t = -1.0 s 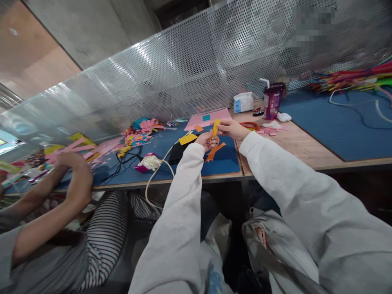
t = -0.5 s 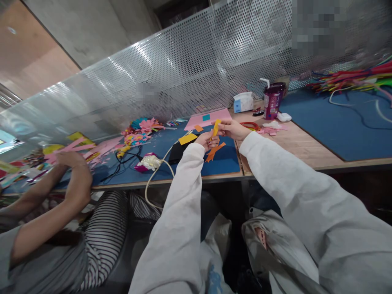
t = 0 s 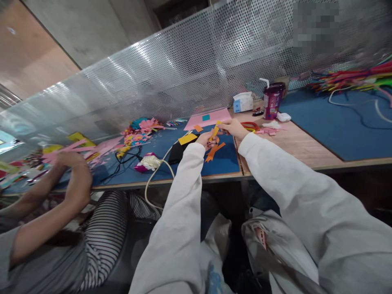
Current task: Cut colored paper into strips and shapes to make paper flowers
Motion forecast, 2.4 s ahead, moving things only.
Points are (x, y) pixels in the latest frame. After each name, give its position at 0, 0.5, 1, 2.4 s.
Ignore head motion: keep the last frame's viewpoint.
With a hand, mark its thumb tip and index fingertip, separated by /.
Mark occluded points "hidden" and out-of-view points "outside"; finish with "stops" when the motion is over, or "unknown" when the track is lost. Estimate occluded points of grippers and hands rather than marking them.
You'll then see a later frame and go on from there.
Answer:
right hand: (214, 126)/(222, 131) (219, 119)/(225, 125) (219, 119)/(224, 126) (213, 127)/(215, 133)

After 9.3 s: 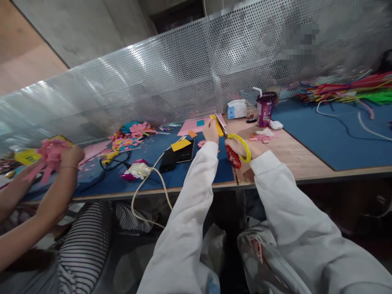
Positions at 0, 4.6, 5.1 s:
scissors with red and yellow handles: (230, 141) (244, 139) (235, 150)
right hand: (223, 145)/(225, 149) (239, 138)/(243, 143) (235, 151)/(238, 149)

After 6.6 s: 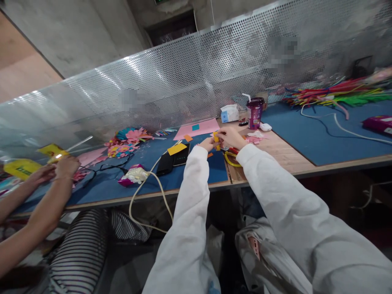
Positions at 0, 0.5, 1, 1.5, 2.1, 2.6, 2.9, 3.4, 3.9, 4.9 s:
left hand: (223, 145)/(222, 144) (221, 145)/(222, 144) (219, 145)/(221, 144) (219, 145)/(222, 144) (219, 145)/(221, 145) (221, 140)/(221, 143) (221, 139)/(221, 141) (221, 140)/(217, 140) (218, 136)/(216, 137) (215, 134)/(213, 134)
right hand: (217, 135)/(216, 139) (217, 137)/(218, 141) (218, 136)/(211, 130) (217, 136)/(211, 131) (217, 136)/(212, 132) (218, 135)/(217, 133) (219, 132)/(219, 129) (218, 131)/(220, 127) (219, 130)/(219, 130) (217, 136)/(216, 138)

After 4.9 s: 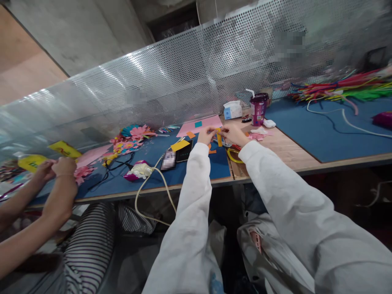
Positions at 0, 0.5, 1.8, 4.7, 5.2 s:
right hand: (219, 133)/(219, 135) (220, 142)/(221, 144) (221, 142)/(220, 141) (215, 139)/(219, 140) (211, 140)/(216, 140)

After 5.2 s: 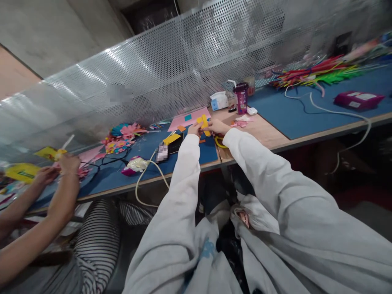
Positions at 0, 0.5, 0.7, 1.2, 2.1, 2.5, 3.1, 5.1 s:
yellow paper strip: (204, 124) (203, 128) (200, 128) (199, 133) (204, 134) (204, 133) (205, 133) (203, 128)
left hand: (202, 120)/(204, 123) (204, 122)/(206, 124) (202, 125)/(204, 127) (205, 131)/(205, 134) (204, 128)/(209, 132) (203, 127)/(207, 134) (205, 129)/(205, 138) (223, 155)/(230, 155)
right hand: (200, 132)/(204, 132) (197, 133)/(200, 132) (197, 134)/(198, 133) (200, 140)/(199, 142) (201, 134)/(206, 142) (203, 132)/(207, 140) (205, 132)/(208, 138) (202, 131)/(206, 132)

